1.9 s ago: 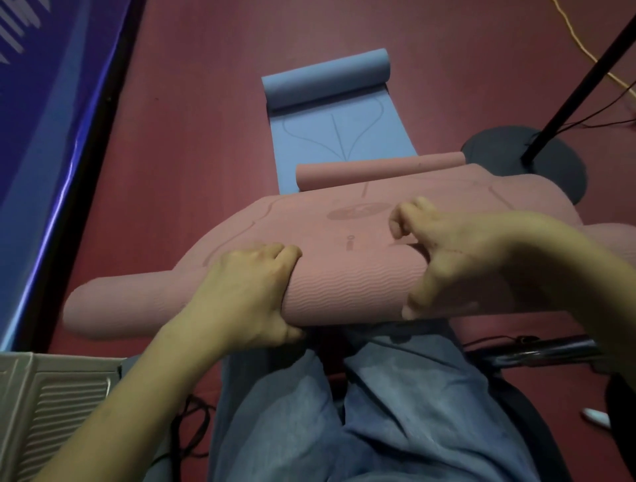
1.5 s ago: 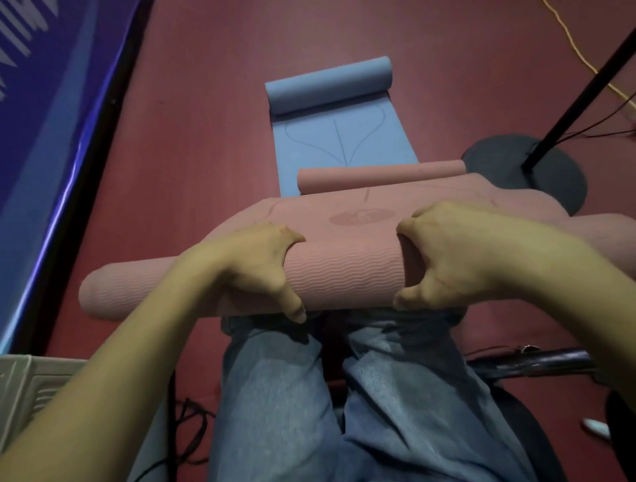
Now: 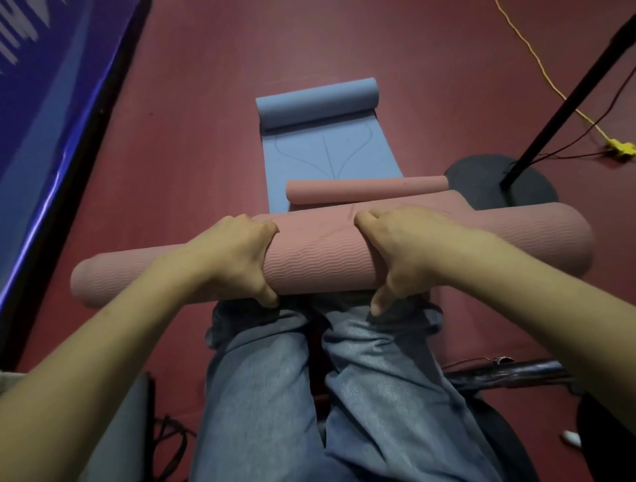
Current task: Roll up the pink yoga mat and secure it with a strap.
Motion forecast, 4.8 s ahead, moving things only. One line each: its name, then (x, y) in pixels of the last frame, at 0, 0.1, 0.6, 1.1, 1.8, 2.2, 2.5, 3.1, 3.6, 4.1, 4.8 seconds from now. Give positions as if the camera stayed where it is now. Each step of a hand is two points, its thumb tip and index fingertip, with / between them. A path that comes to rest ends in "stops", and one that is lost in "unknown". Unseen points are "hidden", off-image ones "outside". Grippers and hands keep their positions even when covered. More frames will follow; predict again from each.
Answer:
pink yoga mat: (326, 253) (328, 256) (330, 317) (333, 304) (328, 290) (325, 274) (321, 264) (323, 255) (318, 260) (323, 325) (318, 308)
left hand: (278, 308)/(271, 254) (284, 310)/(272, 254) (274, 399)/(266, 320) (292, 374)/(275, 289) (298, 362)/(276, 284) (292, 330)/(297, 265) (303, 318)/(294, 230) (301, 321)/(283, 230) (283, 312)/(294, 243) (279, 402)/(290, 332) (293, 373)/(287, 276)
right hand: (371, 313)/(371, 240) (373, 308)/(374, 236) (390, 376)/(380, 301) (389, 362)/(352, 285) (359, 321)/(344, 254) (358, 290)/(364, 259) (349, 310)/(349, 221) (351, 291)/(345, 240) (347, 300)/(351, 258) (373, 384)/(353, 315) (349, 353)/(334, 277)

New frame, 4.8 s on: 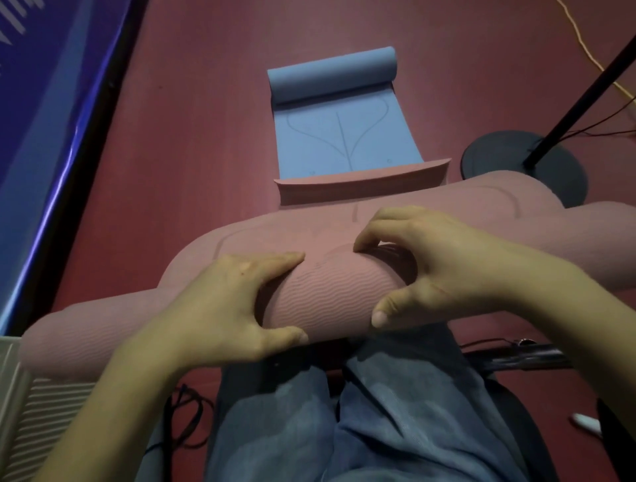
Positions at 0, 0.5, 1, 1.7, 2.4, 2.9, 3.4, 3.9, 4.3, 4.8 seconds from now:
pink yoga mat: (336, 283) (336, 269) (338, 255) (335, 246) (333, 235) (327, 229) (327, 219) (322, 216) (330, 210) (313, 229)
left hand: (311, 347)/(304, 251) (315, 346)/(301, 261) (320, 312)/(312, 217) (309, 303)/(292, 238) (320, 296)/(286, 221) (298, 282)/(286, 218) (307, 272)/(287, 209) (298, 263)/(281, 206) (292, 260)/(288, 204) (243, 292)/(244, 228)
right hand: (369, 329)/(353, 253) (361, 290)/(358, 233) (374, 303)/(354, 229) (358, 287)/(351, 211) (365, 274)/(355, 214) (348, 262)/(343, 205) (354, 254)/(351, 198) (342, 241)/(338, 189) (412, 248)/(372, 172) (471, 254)/(436, 178)

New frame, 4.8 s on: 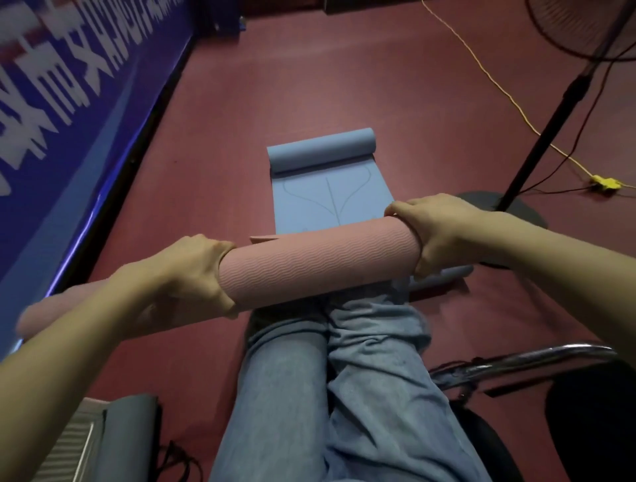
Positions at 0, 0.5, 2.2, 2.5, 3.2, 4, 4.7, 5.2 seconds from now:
pink yoga mat: (293, 266) (249, 331) (276, 331) (261, 322) (238, 304) (286, 339) (269, 303) (268, 288)
left hand: (236, 317)/(240, 268) (157, 416)/(172, 336) (211, 398)/(202, 323) (213, 396)/(204, 322) (200, 341)/(205, 288) (234, 394)/(222, 339) (244, 316)/(273, 240) (260, 273)/(246, 263)
right hand: (416, 282)/(388, 226) (387, 337)/(354, 263) unknown

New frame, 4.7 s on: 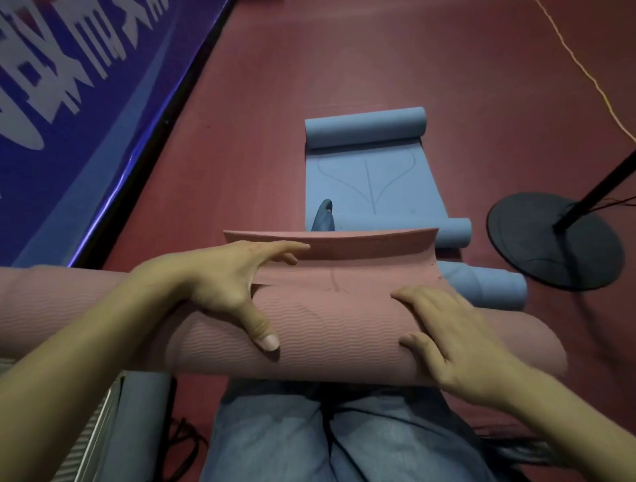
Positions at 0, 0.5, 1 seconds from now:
pink yoga mat: (303, 328) (302, 307) (297, 314)
left hand: (273, 351)/(313, 246) (298, 297)/(279, 272) (257, 374)/(268, 283)
right hand: (401, 331)/(393, 301) (373, 379)/(382, 272) (386, 373)/(365, 279)

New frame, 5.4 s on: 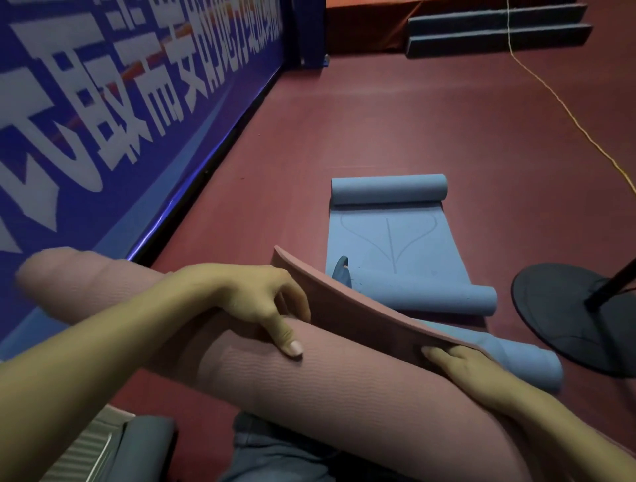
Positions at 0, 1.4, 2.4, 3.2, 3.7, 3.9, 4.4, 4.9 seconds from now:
pink yoga mat: (308, 378) (327, 377) (276, 227) (444, 273) (386, 290) (355, 317) (374, 340) (415, 324)
left hand: (299, 359)/(311, 328) (268, 395)/(302, 348) (307, 322)/(283, 275) (371, 383)/(370, 271) (342, 387)/(343, 313) (347, 406)/(334, 355) (370, 400)/(346, 316) (368, 399)/(357, 341)
right hand: (425, 347)/(429, 374) (406, 352)/(407, 363) (375, 358)/(399, 275) (380, 399)/(394, 369) (373, 411)/(366, 349) (379, 392)/(403, 296) (369, 271)/(369, 175) (438, 232)/(438, 197)

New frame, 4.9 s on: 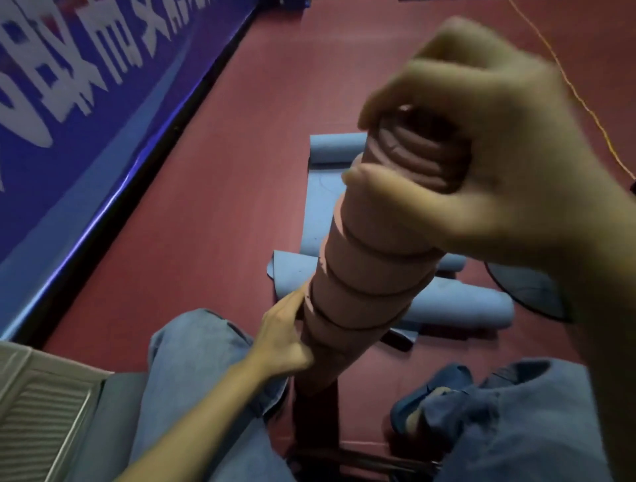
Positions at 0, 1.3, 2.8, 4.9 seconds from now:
pink yoga mat: (363, 273) (368, 297) (350, 293) (156, 273)
left hand: (327, 347)/(318, 294) (335, 266)/(327, 294) (317, 230)/(313, 263) (188, 453)/(187, 453)
right hand: (359, 164)/(370, 128) (359, 261)/(359, 215) (338, 298)/(364, 286) (151, 304)/(179, 285)

